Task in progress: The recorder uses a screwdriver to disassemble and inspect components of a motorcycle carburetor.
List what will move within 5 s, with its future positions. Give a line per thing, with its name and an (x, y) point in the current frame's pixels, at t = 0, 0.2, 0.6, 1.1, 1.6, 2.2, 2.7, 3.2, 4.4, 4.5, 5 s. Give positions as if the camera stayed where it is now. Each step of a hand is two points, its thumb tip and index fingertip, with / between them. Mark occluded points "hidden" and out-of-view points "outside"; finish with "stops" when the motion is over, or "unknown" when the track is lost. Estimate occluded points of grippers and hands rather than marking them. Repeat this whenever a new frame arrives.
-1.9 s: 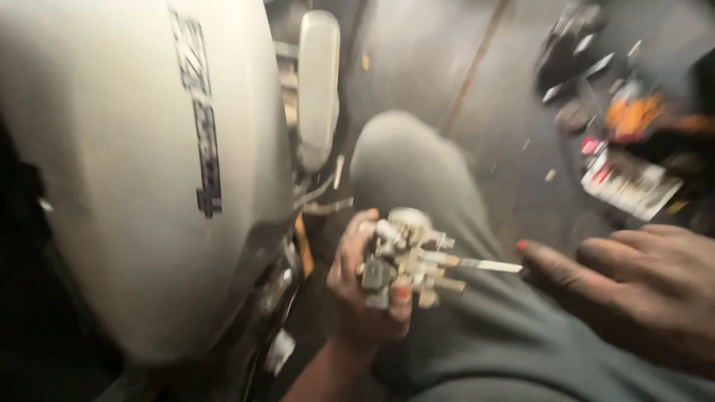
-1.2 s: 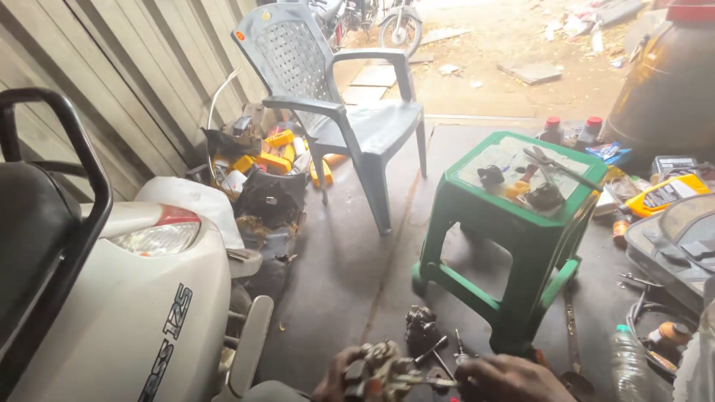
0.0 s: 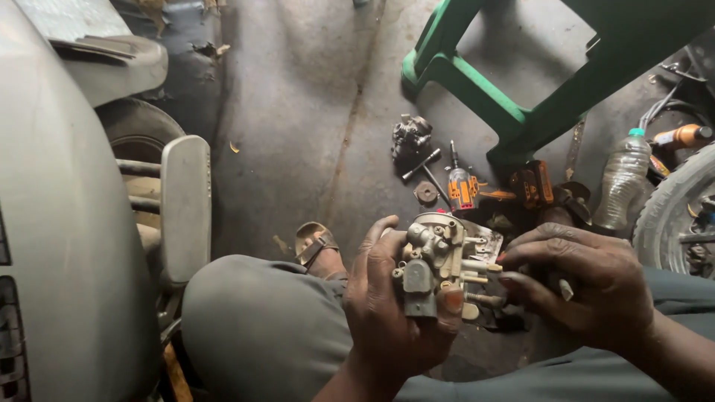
metal carburetor body: (433, 264) (430, 260) (428, 258) (400, 258) (403, 257) (411, 272) (407, 270) (408, 266) (419, 271) (420, 271) (415, 274)
dark-handled flat screwdriver: (562, 287) (558, 286) (542, 284) (540, 269) (541, 277) (534, 289) (521, 283) (524, 285) (524, 292) (522, 291) (516, 295)
small brass carburetor jet: (494, 268) (490, 265) (486, 264) (463, 259) (465, 258) (471, 268) (462, 265) (468, 267) (484, 269) (485, 269) (480, 272)
left hand: (458, 285)/(403, 230) (461, 284)/(406, 228) (455, 281)/(399, 229) (425, 279)/(375, 229) (421, 281)/(373, 225) (438, 300)/(374, 236) (432, 288)/(377, 232) (435, 294)/(376, 230) (443, 302)/(379, 234) stops
right hand: (509, 285)/(508, 257) (505, 281)/(505, 257) (498, 278)/(504, 257) (557, 286)/(520, 254) (566, 287)/(526, 261) (550, 300)/(513, 271) (533, 299)/(502, 264) (544, 296)/(507, 273) (544, 307)/(506, 277) (542, 307)/(503, 277) (537, 308)/(502, 278)

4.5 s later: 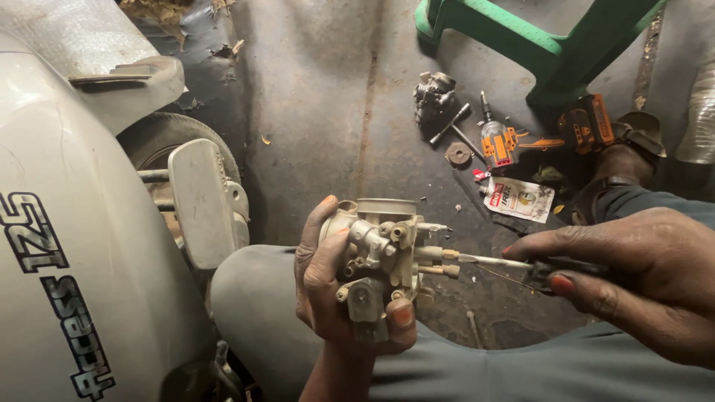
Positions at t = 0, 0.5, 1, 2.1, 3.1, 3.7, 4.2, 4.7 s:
metal carburetor body: (379, 262) (375, 266) (376, 256) (346, 376) (323, 392) (325, 392) (321, 393) (317, 401)
dark-handled flat screwdriver: (536, 267) (533, 272) (516, 273) (471, 368) (469, 385) (519, 341) stops
small brass carburetor jet: (450, 255) (446, 258) (441, 255) (405, 369) (373, 386) (368, 386) (356, 397) outside
left hand: (399, 296)/(340, 227) (396, 299)/(339, 229) (392, 287)/(341, 221) outside/(301, 355) outside/(289, 371) outside/(293, 367) outside/(289, 372) outside/(287, 381)
right hand: (559, 284)/(514, 252) (556, 285)/(517, 253) (533, 293)/(501, 254) (495, 383)/(460, 349) outside/(453, 365) (542, 358)/(509, 319) (533, 360)/(496, 317) (533, 356)/(498, 314)

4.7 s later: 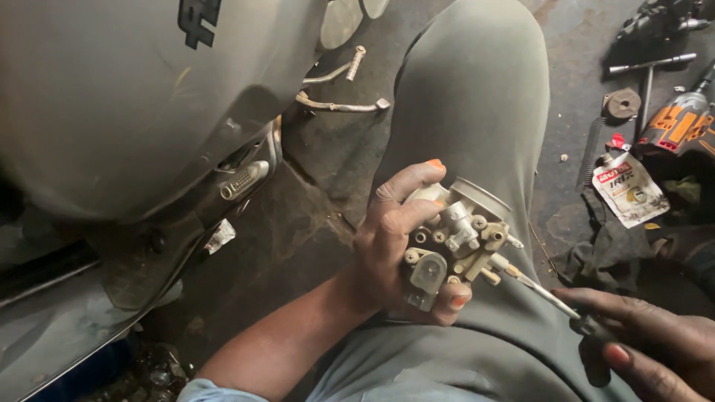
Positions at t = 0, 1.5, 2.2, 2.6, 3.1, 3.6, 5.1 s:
metal carburetor body: (454, 241) (464, 246) (561, 316) (582, 363) (580, 387) stops
dark-handled flat screwdriver: (585, 324) (559, 313) hidden hidden outside outside outside
small brass carburetor jet: (512, 270) (508, 261) (608, 366) (609, 389) outside (608, 401) outside
left hand: (473, 291)/(432, 199) (473, 292)/(441, 215) (537, 301)/(540, 244) (597, 308)/(613, 351) (616, 344)/(611, 364) (611, 341)/(614, 363) (603, 343)/(599, 364)
right hand: (606, 347)/(575, 295) (565, 321)/(561, 281) unknown

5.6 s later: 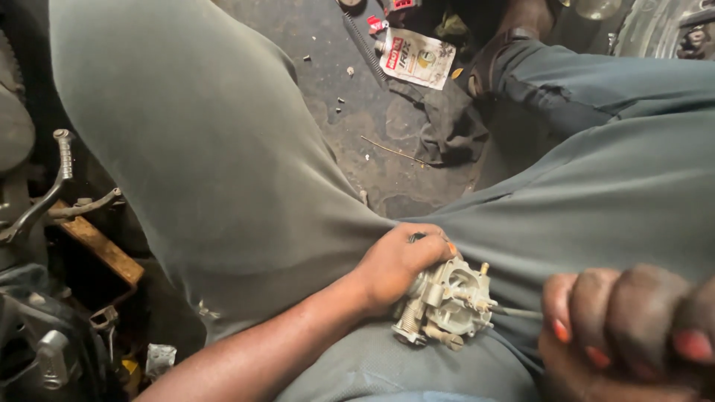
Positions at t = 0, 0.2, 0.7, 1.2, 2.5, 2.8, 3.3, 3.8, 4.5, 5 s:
metal carburetor body: (446, 300) (448, 300) (448, 298) (456, 299) (448, 269) (376, 136) (341, 121) (363, 138) (369, 133) (373, 122)
dark-handled flat screwdriver: (530, 315) (530, 315) (529, 319) (540, 317) (623, 284) (502, 87) (458, 95) (460, 99) (503, 76) (533, 74)
small brass carburetor jet: (481, 306) (484, 305) (484, 306) (497, 302) hidden hidden hidden hidden hidden (405, 103)
left hand: (446, 249)/(456, 265) (450, 249)/(456, 266) (448, 248)/(454, 264) (455, 249)/(460, 265) (429, 217)/(440, 240) (328, 95)/(345, 106) (303, 95)/(311, 103) (318, 105)/(331, 111) (323, 87)/(337, 97) (325, 75)/(337, 75)
right hand: outside/(688, 347) outside/(686, 366) (660, 363)/(662, 375) (694, 392)/(679, 382) outside (541, 63)/(569, 15) (488, 93)/(490, 59) (493, 106)/(504, 63) (542, 95)/(558, 39) (581, 94)/outside

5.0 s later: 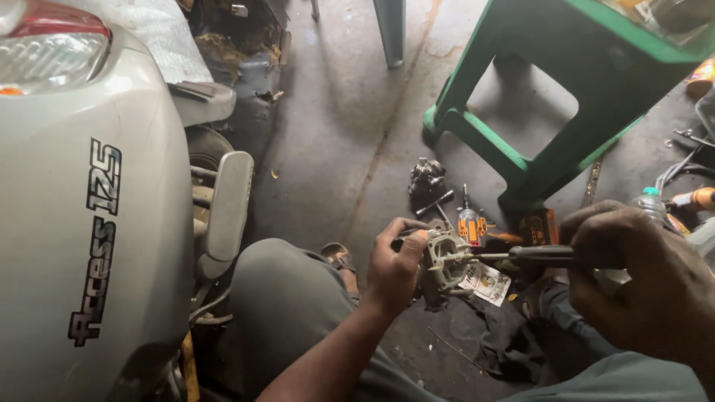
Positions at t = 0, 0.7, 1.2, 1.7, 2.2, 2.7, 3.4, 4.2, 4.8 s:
metal carburetor body: (445, 264) (443, 265) (445, 264) (441, 264) (442, 263) (441, 262) (445, 264) (435, 258) (453, 250)
dark-handled flat screwdriver: (531, 256) (540, 253) (539, 247) (537, 252) (533, 248) (572, 237) (522, 270) (535, 239) (481, 328)
small brass carburetor jet: (465, 257) (465, 257) (467, 257) (465, 257) (466, 256) (468, 257) (476, 261) (513, 276) hidden
left hand: (422, 235)/(428, 235) (422, 234)/(429, 234) (423, 235)/(429, 235) (422, 234)/(425, 235) (421, 234)/(427, 234) (421, 234)/(425, 231) (423, 238)/(428, 230) (409, 242)/(418, 222) (471, 275)/(465, 244)
right hand: (558, 271)/(581, 230) (564, 265)/(585, 222) (576, 248)/(587, 221) (562, 258)/(577, 228) (562, 250)/(584, 220) (605, 226)/(601, 205) (487, 273)/(487, 252) (528, 269)/(516, 260) (467, 271)/(454, 282)

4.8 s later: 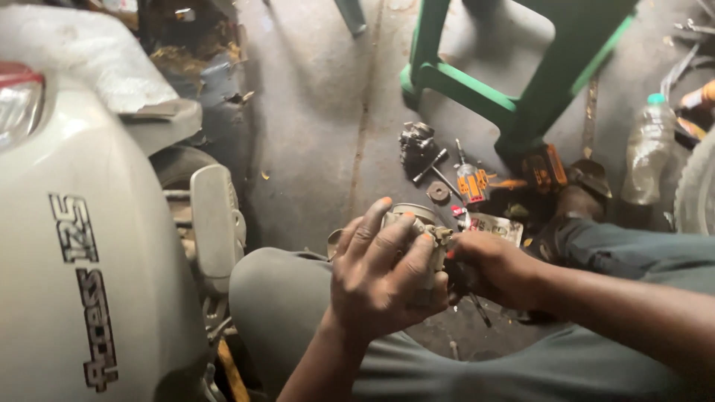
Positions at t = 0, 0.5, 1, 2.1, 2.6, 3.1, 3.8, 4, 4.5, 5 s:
metal carburetor body: (418, 243) (430, 251) (391, 240) (406, 236) (395, 229) (385, 229) (370, 228) (368, 229) (327, 224) (334, 224)
dark-handled flat screwdriver: (477, 306) hidden hidden hidden hidden (517, 200) (488, 214) (490, 213) (467, 229) (458, 231)
left hand: (441, 266)/(428, 235) (438, 266)/(427, 229) (361, 233)/(367, 209) (390, 225)/(392, 211) (366, 207)/(381, 202) (348, 207)/(365, 196) (341, 214)/(347, 200) (339, 216)/(345, 200) (313, 229)/(303, 201) (319, 227)/(311, 200)
right hand: (454, 249)/(443, 263) (437, 253)/(427, 269) (482, 233)/(484, 233) outside outside (617, 183)/(618, 165) (534, 220)/(530, 204) (538, 222)/(532, 208) (501, 249)/(483, 215) (483, 256)/(463, 222)

